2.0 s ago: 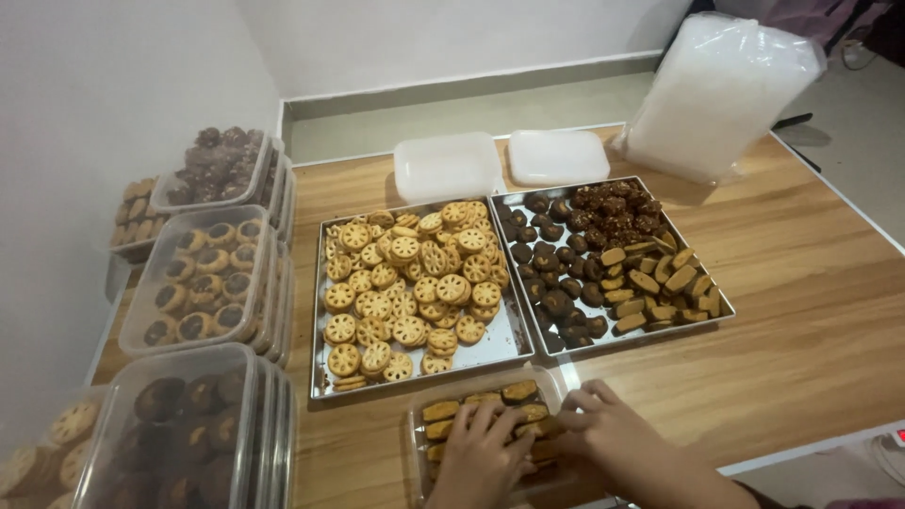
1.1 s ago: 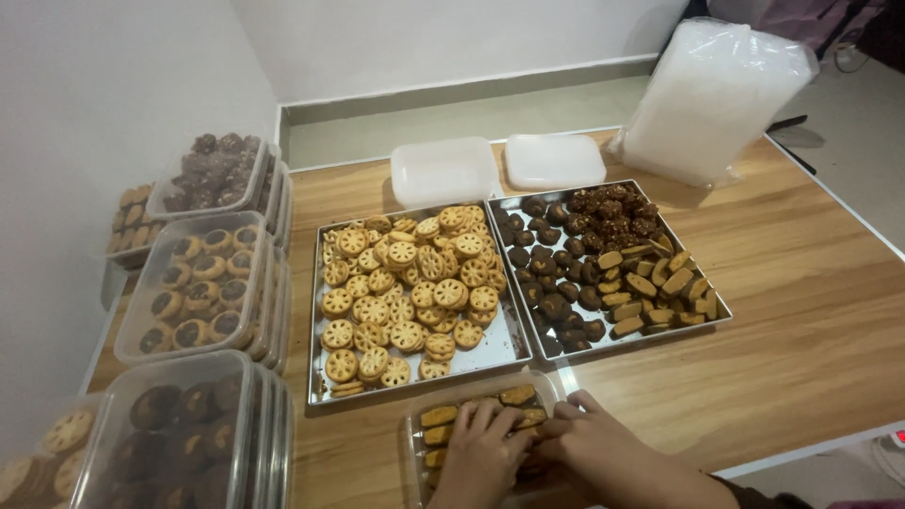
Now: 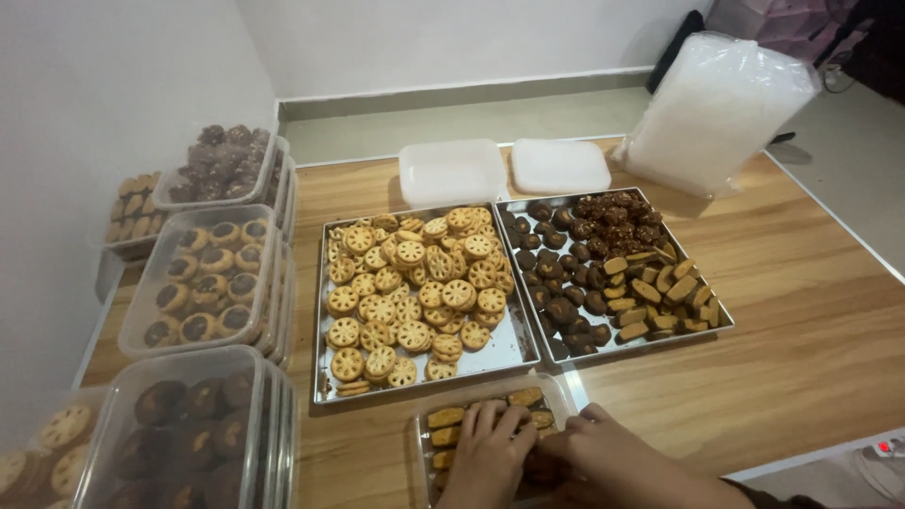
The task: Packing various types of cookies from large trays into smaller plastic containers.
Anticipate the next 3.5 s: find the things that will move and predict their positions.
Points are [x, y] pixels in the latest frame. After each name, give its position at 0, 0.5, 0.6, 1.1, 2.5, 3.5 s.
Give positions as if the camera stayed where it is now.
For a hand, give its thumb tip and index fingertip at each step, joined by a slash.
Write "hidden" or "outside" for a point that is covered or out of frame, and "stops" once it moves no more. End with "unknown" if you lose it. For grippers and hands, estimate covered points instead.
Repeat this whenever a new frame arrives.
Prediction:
oblong golden-brown cookie: hidden [541, 453] [547, 452] [548, 473] hidden hidden
left hand: [523, 448]/[533, 431] [519, 453]/[538, 431] [548, 472]/[541, 430] [543, 492]/[543, 459] [528, 455]/[551, 419] [530, 457]/[551, 418]
right hand: [558, 489]/[546, 468] [563, 455]/[549, 439] [558, 446]/[545, 436] [573, 460]/[565, 456] [562, 496]/[551, 483] [550, 483]/[538, 467]

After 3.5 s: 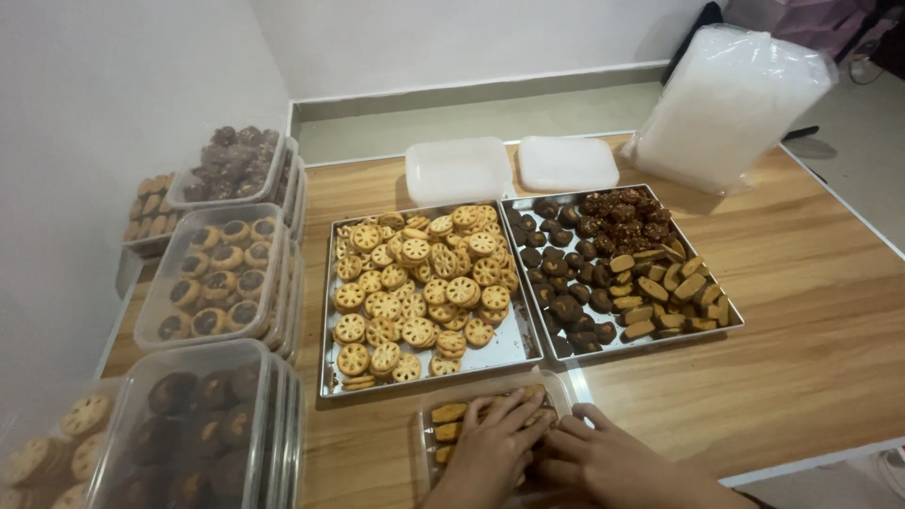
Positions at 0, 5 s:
left hand: [530, 453]/[553, 415] [610, 498]/[575, 414]
right hand: [549, 479]/[538, 462] [617, 476]/[610, 434]

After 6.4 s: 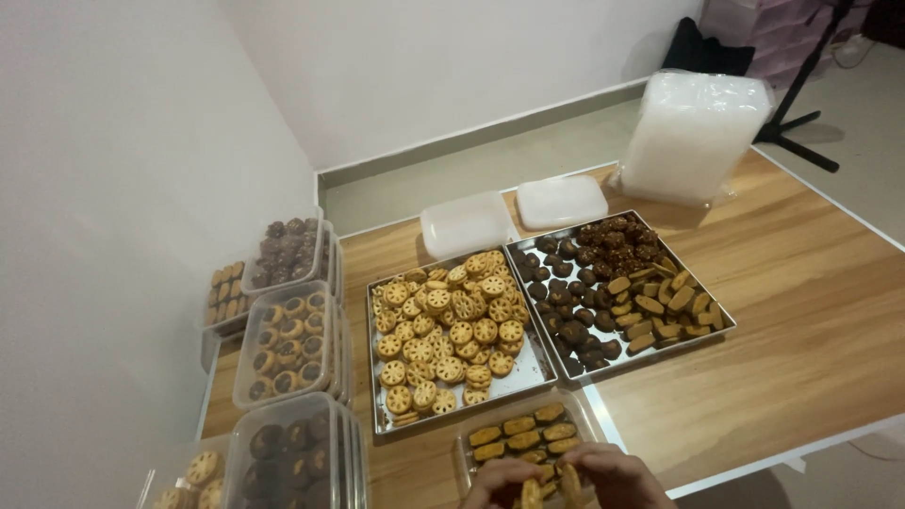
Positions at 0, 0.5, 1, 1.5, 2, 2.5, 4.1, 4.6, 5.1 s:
left hand: [518, 501]/[540, 472] [557, 492]/[555, 477] [534, 493]/[542, 462] [533, 498]/[550, 470] [537, 498]/[551, 471] [547, 497]/[556, 477] unknown
right hand: outside/[586, 459] [576, 493]/[558, 466] outside/[567, 456] outside/[567, 480] outside/[553, 485] [558, 507]/[549, 479] [590, 497]/[564, 474] [573, 482]/[548, 476] outside/[557, 457]

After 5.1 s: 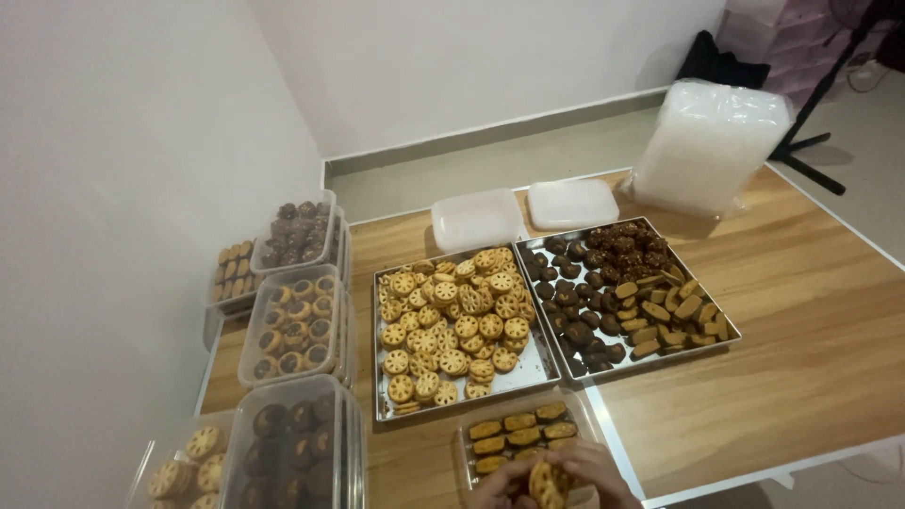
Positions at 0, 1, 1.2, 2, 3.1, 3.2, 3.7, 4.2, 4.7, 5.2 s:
round flower-pattern sandwich cookie: [546, 484] [527, 441] [529, 440] [531, 445] [494, 394] [501, 384] [532, 370] [536, 376] stops
left hand: [538, 508]/[545, 463] [523, 450]/[533, 422] [523, 447]/[528, 427] [526, 453]/[520, 443] [490, 396]/[490, 391] [502, 381]/[501, 376] [531, 362]/[525, 359] [538, 371]/[530, 366] [498, 351]/[506, 337] [487, 344]/[484, 314]
right hand: outside/[565, 457] [541, 451]/[542, 421] [543, 451]/[546, 420] [539, 461]/[547, 421] [637, 435]/[643, 413] [653, 438]/[661, 420] [653, 442]/[657, 422] [657, 442]/[654, 426] [652, 443]/[653, 423] [660, 447]/[661, 428]

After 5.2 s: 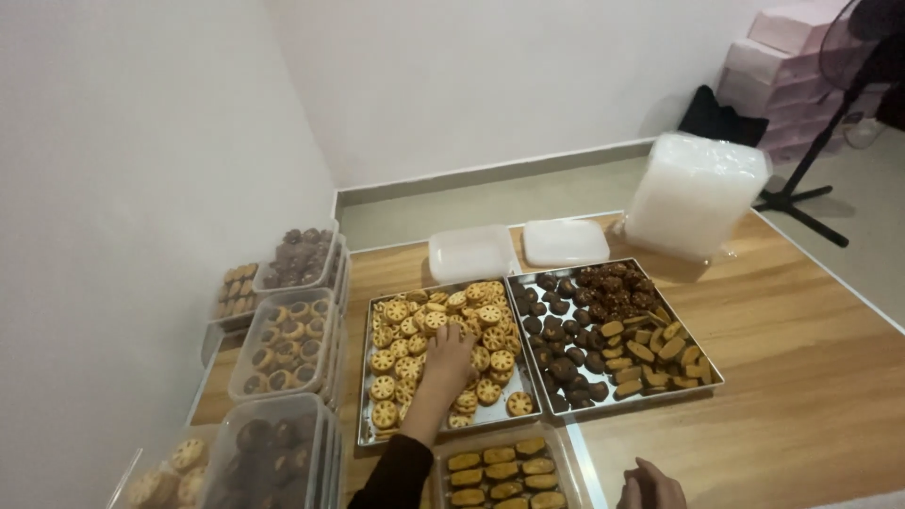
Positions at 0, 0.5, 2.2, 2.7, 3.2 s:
left hand: [471, 369]/[469, 339] [485, 413]/[475, 367] [437, 334]/[451, 310] [453, 342]/[452, 317] [501, 410]/[498, 405]

